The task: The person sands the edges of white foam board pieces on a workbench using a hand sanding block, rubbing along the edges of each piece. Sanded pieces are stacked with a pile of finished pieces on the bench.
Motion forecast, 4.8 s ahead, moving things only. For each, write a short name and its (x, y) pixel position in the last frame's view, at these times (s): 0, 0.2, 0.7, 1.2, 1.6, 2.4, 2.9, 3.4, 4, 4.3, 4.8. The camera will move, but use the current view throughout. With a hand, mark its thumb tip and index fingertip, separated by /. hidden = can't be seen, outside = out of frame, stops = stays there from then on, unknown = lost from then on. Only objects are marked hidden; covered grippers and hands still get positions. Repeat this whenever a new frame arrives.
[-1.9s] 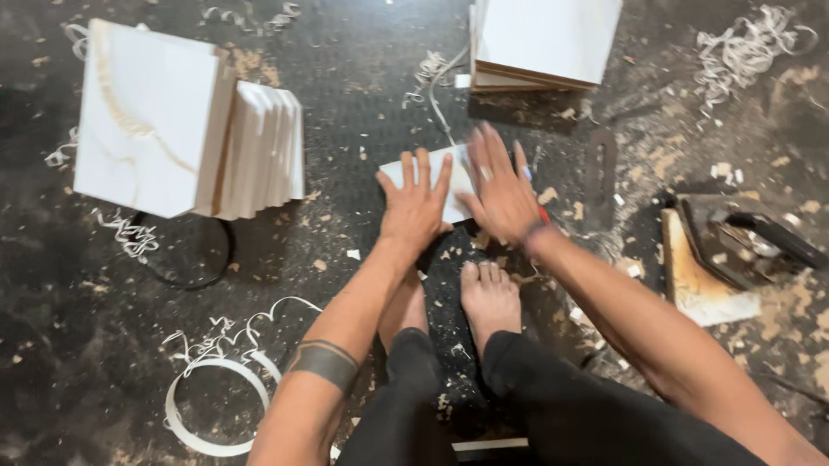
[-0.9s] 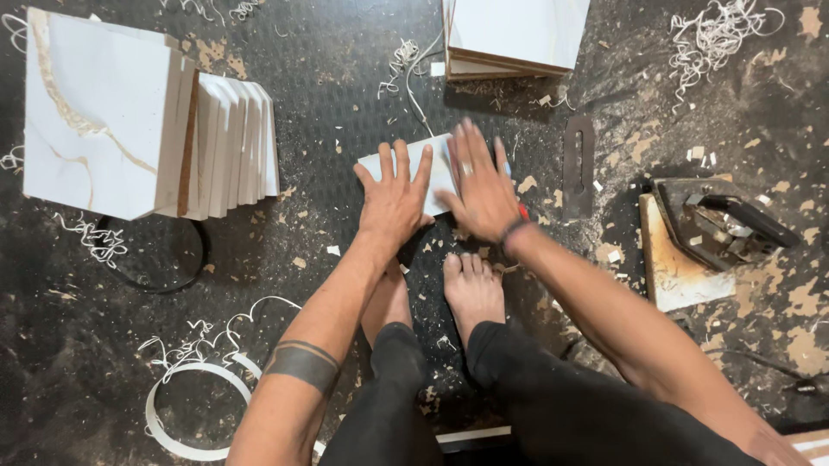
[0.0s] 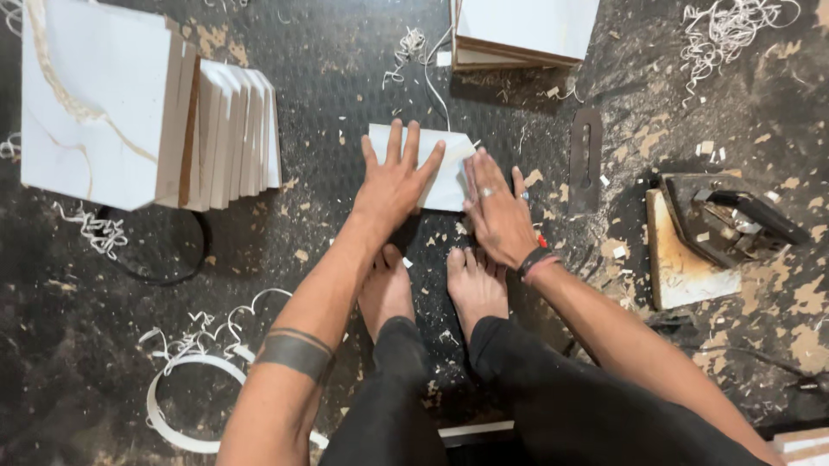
hand sanding block: (474, 181) (470, 168) (476, 176) (465, 153) (474, 175) (465, 179) (467, 184) (468, 189) (500, 136) (479, 163) (466, 151)
white marbled board piece: (422, 167) (424, 170) (427, 170) (427, 170) (425, 142) (430, 169) (432, 170) (434, 172) (431, 148) (426, 166) (424, 175)
left hand: (414, 198)/(442, 142) (413, 199)/(448, 144) (421, 179)/(450, 145) (421, 182)/(449, 153) (419, 208)/(432, 136) (416, 231)/(445, 181) (416, 232)/(447, 181) (419, 229)/(449, 180) (459, 201)/(404, 135) (435, 233)/(432, 144) (431, 226)/(439, 159)
right hand: (463, 202)/(475, 152) (468, 187)/(471, 140) (468, 187)/(465, 139) (465, 188)/(469, 139) (469, 203)/(479, 156) (449, 202)/(459, 152) (457, 207)/(463, 157) (456, 214)/(467, 159) (503, 156)/(500, 116) (487, 185)/(478, 138) (452, 174)/(466, 119)

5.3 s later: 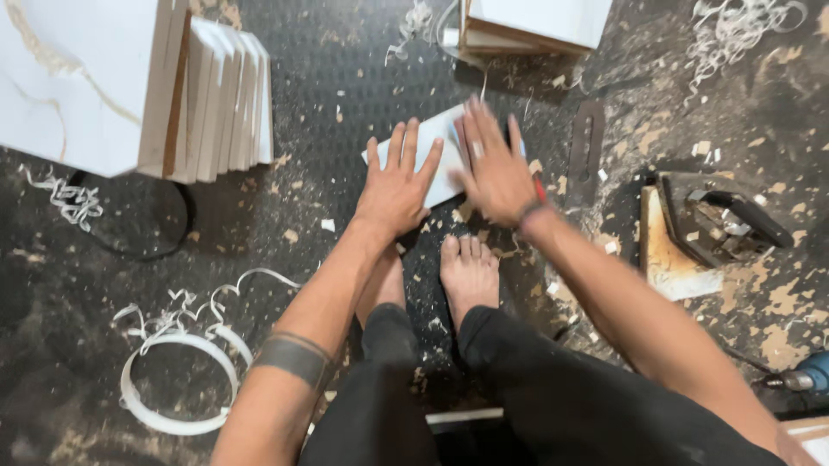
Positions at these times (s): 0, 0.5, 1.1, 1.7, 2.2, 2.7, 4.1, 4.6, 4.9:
hand sanding block: (466, 140) (467, 127) (467, 110) (453, 91) (453, 86) (492, 193) (510, 171) (500, 174) (494, 180)
white marbled board piece: (420, 158) (423, 159) (440, 138) (438, 138) (437, 136) (437, 133) (50, 7) (31, 41) (31, 41)
white board piece with cut corner: (539, 18) (539, 18) (539, 18) (539, 18) (539, 18) (539, 18) (539, 18) (539, 18) outside
left hand: (424, 212)/(437, 141) (412, 173)/(450, 139) (427, 212)/(445, 150) (425, 211)/(442, 153) (429, 205)/(443, 154) (419, 153)/(455, 120) (126, 67)/outside (472, 66)/outside outside
right hand: (450, 171)/(466, 109) (462, 157)/(467, 103) (447, 143)/(461, 86) (431, 128)/(455, 57) (423, 134)/(449, 60) (484, 214)/(495, 163) (510, 184)/(518, 148) (498, 196)/(505, 157) (496, 202)/(502, 159)

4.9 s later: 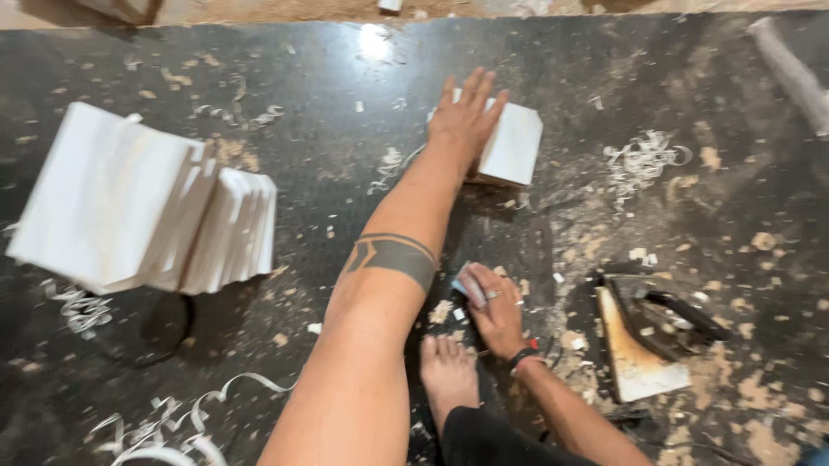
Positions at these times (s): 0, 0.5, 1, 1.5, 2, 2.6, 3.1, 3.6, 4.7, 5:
hand sanding block: (469, 286) (467, 282) (480, 266) (447, 273) (437, 252) (445, 261) (445, 269) (450, 264) (464, 278) (456, 295)
white board piece with cut corner: (499, 140) (459, 200) (399, 272) (403, 283) (403, 283) (409, 283) (409, 282) stops
white board piece with gold vein: hidden (485, 151) (388, 177) stops
left hand: (470, 137)/(502, 92) (424, 252)/(431, 180) (387, 312)/(404, 243) (397, 316)/(422, 256) (398, 315)/(423, 256) (400, 320)/(422, 256) (400, 319)/(422, 255) (394, 300)/(427, 255) (412, 281)/(446, 265) (401, 312)/(404, 245)
right hand: (472, 306)/(474, 268) (470, 297)/(470, 267) (476, 280)/(481, 244) (428, 297)/(445, 250) (423, 289)/(443, 239) (422, 295)/(442, 238) (425, 295)/(446, 241) (451, 279)/(439, 238) (471, 297)/(457, 256) (455, 322)/(461, 277)

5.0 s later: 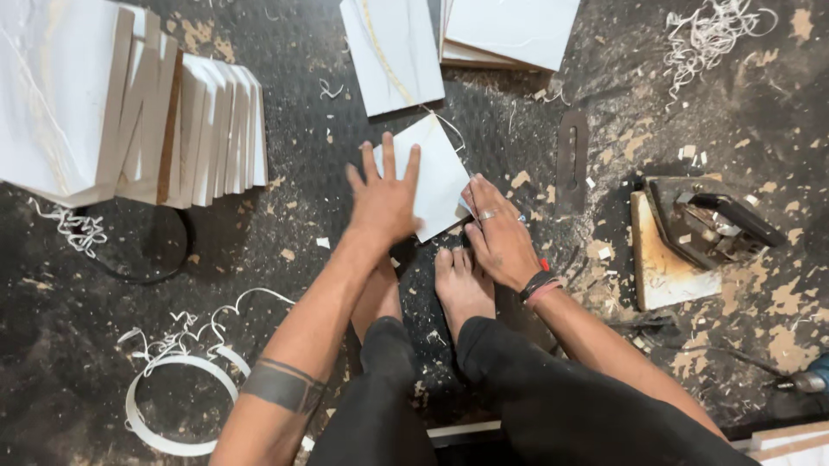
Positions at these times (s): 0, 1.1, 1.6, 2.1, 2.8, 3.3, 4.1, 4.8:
hand sanding block: (471, 202) (473, 206) (472, 207) (482, 157) (436, 139) (444, 142) (481, 202) (476, 206)
white board piece with cut corner: (422, 177) (428, 181) (425, 182) (432, 187) (413, 195) (416, 193) (336, 91) (30, 80)
left hand: (412, 222)/(414, 147) (424, 238)/(429, 145) (422, 239)/(429, 145) (389, 196)/(442, 145) (434, 236)/(413, 151) (436, 236)/(416, 149) (367, 179)/(285, 54) (289, 104)/(275, 63)
right hand: (470, 230)/(478, 181) (459, 226)/(466, 173) (455, 233)/(472, 175) (480, 176)/(483, 134) (430, 175)/(439, 121) (429, 180)/(445, 121) (489, 220)/(486, 184) (483, 220)/(481, 185)

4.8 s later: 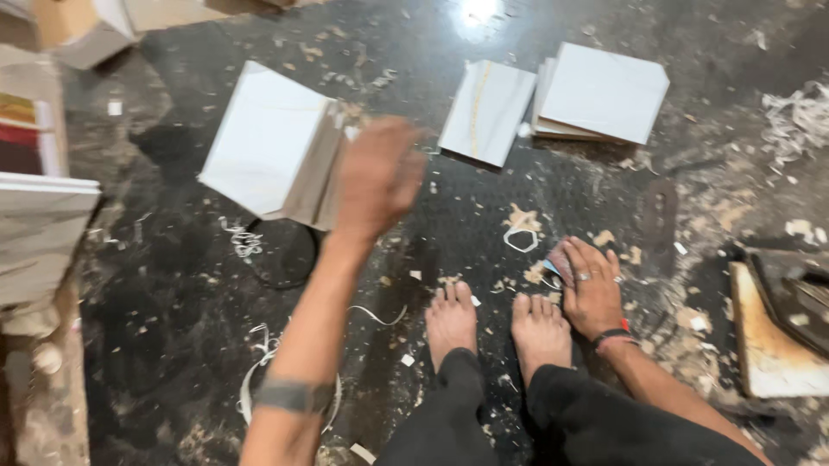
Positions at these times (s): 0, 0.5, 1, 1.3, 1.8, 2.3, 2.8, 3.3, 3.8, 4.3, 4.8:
hand sanding block: (561, 263) (561, 265) (563, 265) (559, 264) (560, 266) (559, 263) (549, 239) (550, 224) (551, 224) (553, 247) (556, 258)
white board piece with gold vein: (487, 113) (487, 113) (494, 121) (489, 122) (490, 121) (470, 199) (501, 222) (501, 231) stops
left hand: (412, 164)/(408, 135) (492, 234)/(499, 193) (497, 185)/(498, 134) (500, 225)/(494, 173) (528, 173)/(489, 115) (463, 249)/(479, 197) (491, 267)/(515, 218) (488, 264)/(521, 228) (488, 268)/(516, 232) (492, 264)/(514, 227) (492, 261)/(514, 225)
right hand: (567, 277)/(567, 243) (565, 282)/(567, 246) (568, 284)/(569, 248) (564, 283)/(566, 246) (563, 286)/(566, 249) (564, 276)/(567, 240) (539, 254)/(552, 212) (539, 254)/(557, 213) (544, 259)/(557, 219) (544, 259)/(559, 217) (538, 262)/(559, 219)

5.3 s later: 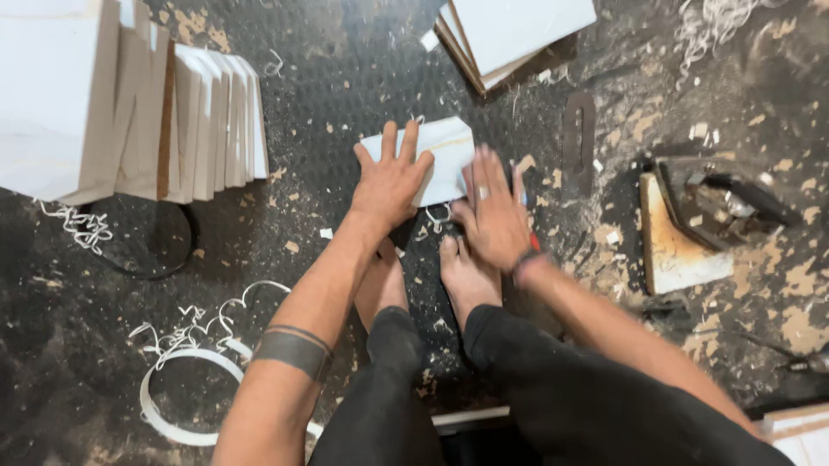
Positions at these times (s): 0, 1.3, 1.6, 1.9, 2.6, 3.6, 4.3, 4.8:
hand sanding block: (474, 181) (467, 167) (462, 148) (458, 166) (456, 169) (451, 139) (437, 95) (435, 89)
white board piece with gold vein: (420, 163) (410, 142) stops
left hand: (408, 204)/(424, 160) (438, 205)/(425, 119) (416, 203)/(434, 115) (432, 211)/(433, 126) (419, 211)/(429, 138) stops
right hand: (452, 202)/(476, 146) (442, 179)/(477, 126) (446, 174)/(464, 119) (459, 193)/(464, 145) (452, 182)/(452, 131) (458, 162)/(446, 118) (437, 114)/(432, 59) (443, 110)/(432, 55)

